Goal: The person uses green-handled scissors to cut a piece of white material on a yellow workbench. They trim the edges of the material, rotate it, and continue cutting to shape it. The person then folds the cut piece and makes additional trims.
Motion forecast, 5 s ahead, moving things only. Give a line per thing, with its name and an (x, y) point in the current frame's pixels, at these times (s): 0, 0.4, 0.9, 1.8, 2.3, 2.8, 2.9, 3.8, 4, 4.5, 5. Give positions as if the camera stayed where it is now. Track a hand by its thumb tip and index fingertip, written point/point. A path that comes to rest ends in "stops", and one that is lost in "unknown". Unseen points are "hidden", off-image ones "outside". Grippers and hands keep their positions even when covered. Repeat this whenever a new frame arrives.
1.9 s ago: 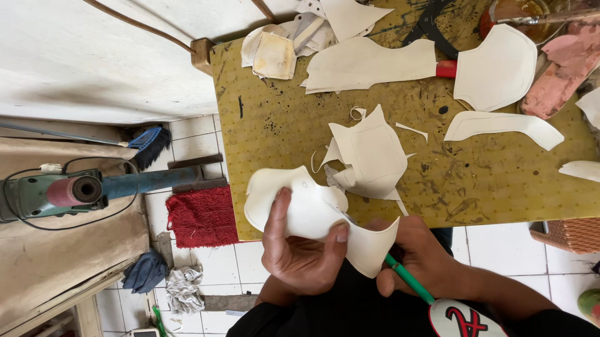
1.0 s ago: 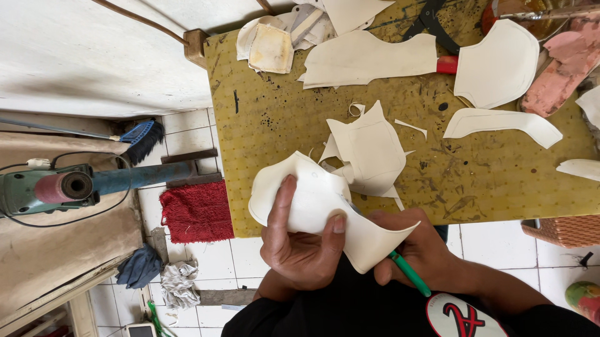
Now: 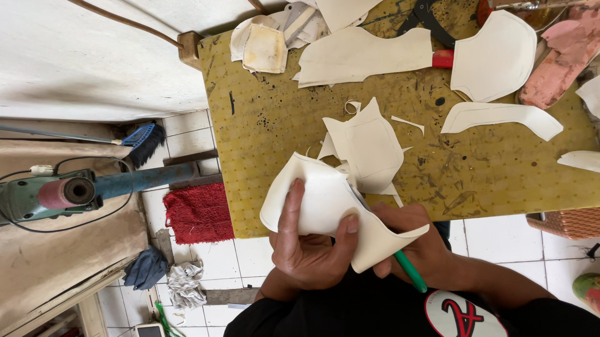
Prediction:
green-handled scissors: (397, 254) (396, 249) (390, 238) (437, 29) (395, 26) (443, 29) (521, 16) (423, 194) (410, 218) (396, 227) (395, 237)
long white shoe-upper piece: (324, 201) (328, 202) (330, 209) (357, 60) (356, 61) (393, 62) (439, 55) (456, 73) stops
long white shoe-upper piece: (362, 56) (362, 56) (362, 56) (362, 56) (362, 56) (370, 52) (419, 63) (424, 81) stops
white sheet with traced outlines: (365, 147) (365, 147) (365, 147) (365, 147) (365, 147) (367, 150) (368, 156) (350, 168) (321, 152) (337, 172) (337, 171)
left hand: (355, 222)/(297, 192) (362, 226)/(304, 194) (357, 233)/(303, 203) (313, 102)/(304, 70) (316, 165)/(304, 138) (370, 183)/(354, 143) (366, 179)/(356, 147) (345, 207)/(340, 161) (303, 186)/(297, 145) (327, 198)/(334, 165) (330, 221)/(333, 167)
right hand: (374, 271)/(368, 246) (378, 270)/(366, 240) (384, 266)/(377, 245) (417, 58)/(430, 29) (406, 42)/(406, 27) (440, 65)/(442, 41) (499, 46)/(524, 30) (430, 240)/(401, 190) (415, 256)/(390, 219) (397, 259)/(384, 235) (396, 276)/(387, 245)

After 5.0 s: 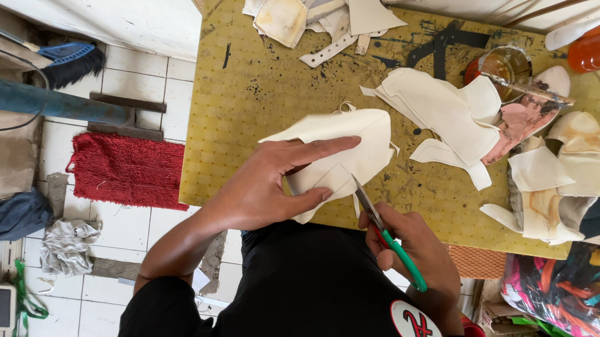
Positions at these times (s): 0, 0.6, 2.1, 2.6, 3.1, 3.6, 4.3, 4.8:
green-handled scissors: (382, 230) (374, 238) (377, 245) (377, 247) (422, 189) (401, 167) (393, 181) (350, 226)
white sheet with traced outlines: (337, 157) (342, 158) (351, 163) (345, 167) (325, 198) (352, 153) (316, 146) (284, 155)
left hand: (330, 199)/(357, 147) (334, 199)/(359, 150) (340, 216)/(371, 162) (340, 217)/(364, 163) (310, 202)/(352, 190) (294, 192)/(301, 138) (307, 164)/(300, 131) (291, 155)/(290, 123)
right hand: (387, 263)/(362, 238) (378, 268)/(359, 248) (378, 277)/(368, 257) (379, 281)/(368, 261) (408, 236)/(406, 187) (367, 173)/(391, 161) (368, 184)/(386, 173) (360, 250)/(331, 236)

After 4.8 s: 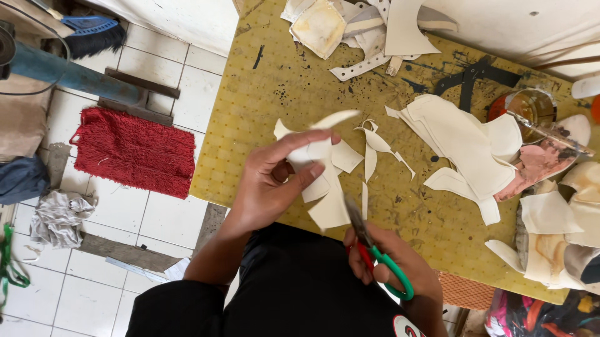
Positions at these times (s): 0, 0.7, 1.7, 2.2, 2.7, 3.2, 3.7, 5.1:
green-handled scissors: (369, 248) (368, 251) (361, 253) (362, 255) (360, 254) (361, 256) (364, 255) (377, 267)
white sheet with traced outlines: (317, 170) (317, 177) (319, 183) (322, 185) (324, 185) (330, 191) (339, 197) (345, 176)
left hand: (325, 171)/(330, 141) (326, 204)/(346, 148) (326, 216)/(342, 147) (326, 218)/(346, 148) (330, 221)/(349, 157) (333, 232)/(360, 169) (337, 239)/(370, 178) (359, 234)/(350, 173)
right hand: (381, 277)/(346, 253) (394, 272)/(347, 267) (366, 291)/(343, 257) (370, 288)/(345, 262) (367, 293)/(345, 261) (367, 294)/(354, 266) (369, 292)/(361, 266) (381, 293)/(352, 262)

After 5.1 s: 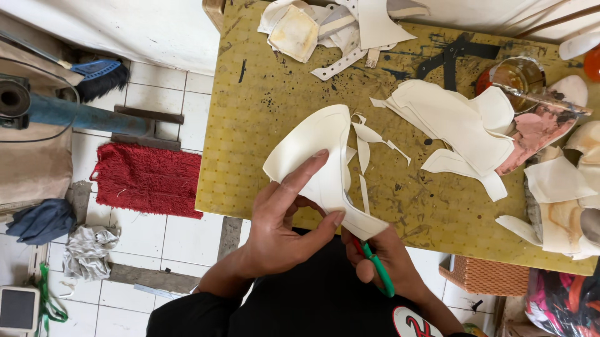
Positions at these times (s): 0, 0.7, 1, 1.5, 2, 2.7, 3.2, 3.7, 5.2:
green-handled scissors: (367, 251) (367, 251) (365, 248) (366, 248) (370, 246) (377, 249) (375, 258) (371, 249) (378, 255)
white sheet with traced outlines: (319, 167) (321, 171) (322, 171) (325, 175) (333, 185) (344, 191) (337, 201) (331, 206) (353, 209)
left hand: (341, 220)/(321, 162) (338, 212)/(314, 166) (340, 213)/(316, 168) (342, 216)/(317, 172) (348, 221)/(325, 180) (355, 228)/(335, 193) (335, 212)/(336, 189) (326, 214)/(337, 187) (352, 225)/(352, 195)
right hand: (367, 273)/(346, 251) (372, 278)/(352, 259) (368, 280)/(346, 253) (369, 277)/(346, 249) (373, 280)/(355, 258) (380, 272)/(346, 242) (369, 282)/(358, 260) (381, 283)/(362, 263) (376, 279)/(351, 246)

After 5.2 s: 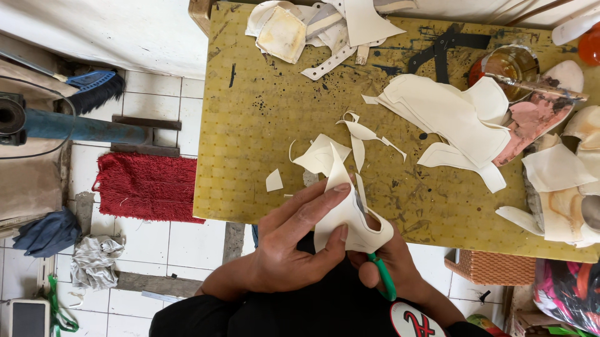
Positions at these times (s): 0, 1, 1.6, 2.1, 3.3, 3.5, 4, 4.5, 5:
green-handled scissors: (372, 255) (361, 244) (369, 246) (371, 246) (404, 205) (384, 212) (345, 235) stops
white sheet with traced outlines: (343, 211) (296, 176) (325, 196) (320, 205) (328, 161) (331, 175) (314, 165) (311, 166) (306, 163)
left hand: (343, 227)/(340, 197) (303, 194)/(270, 136) (339, 214)/(322, 139) (338, 215)/(318, 135) (339, 217)/(333, 172) (338, 202)/(334, 176) (329, 202)/(315, 160) (330, 202)/(311, 158) (322, 199)/(306, 152)
right hand: (370, 280)/(346, 247) (341, 270)/(349, 248) (383, 285)/(344, 248) (376, 275)/(355, 252) (357, 214)/(392, 200) (336, 229)/(365, 207) (343, 262)/(322, 230) (342, 264)/(326, 232) (342, 268)/(328, 240)

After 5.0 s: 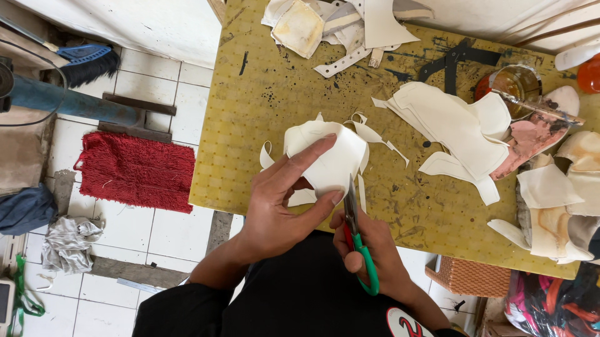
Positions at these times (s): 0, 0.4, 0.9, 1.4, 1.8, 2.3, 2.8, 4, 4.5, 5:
green-handled scissors: (355, 236) (354, 239) (352, 240) (353, 239) (355, 238) (359, 238) (362, 238) (371, 237) (372, 234) (365, 236)
white sheet with traced outlines: (328, 157) (329, 159) (327, 157) (332, 161) (333, 160) (337, 170) (338, 169) (349, 174) (351, 165) (342, 160)
left hand: (340, 195)/(331, 146) (333, 201)/(334, 144) (326, 201)/(331, 136) (334, 196)/(341, 137) (337, 200)/(345, 131) (344, 213)/(358, 146) (344, 203)/(349, 142) (353, 217)/(370, 154) (358, 213)/(368, 153) (352, 197)/(356, 144)
right hand: (356, 266)/(335, 238) (357, 271)/(337, 246) (353, 271)/(335, 246) (351, 272)/(336, 241) (354, 269)/(336, 240) (357, 270)/(343, 249) (362, 272)/(344, 251) (372, 266)/(341, 231) (372, 263)/(347, 232) (367, 268)/(344, 239)

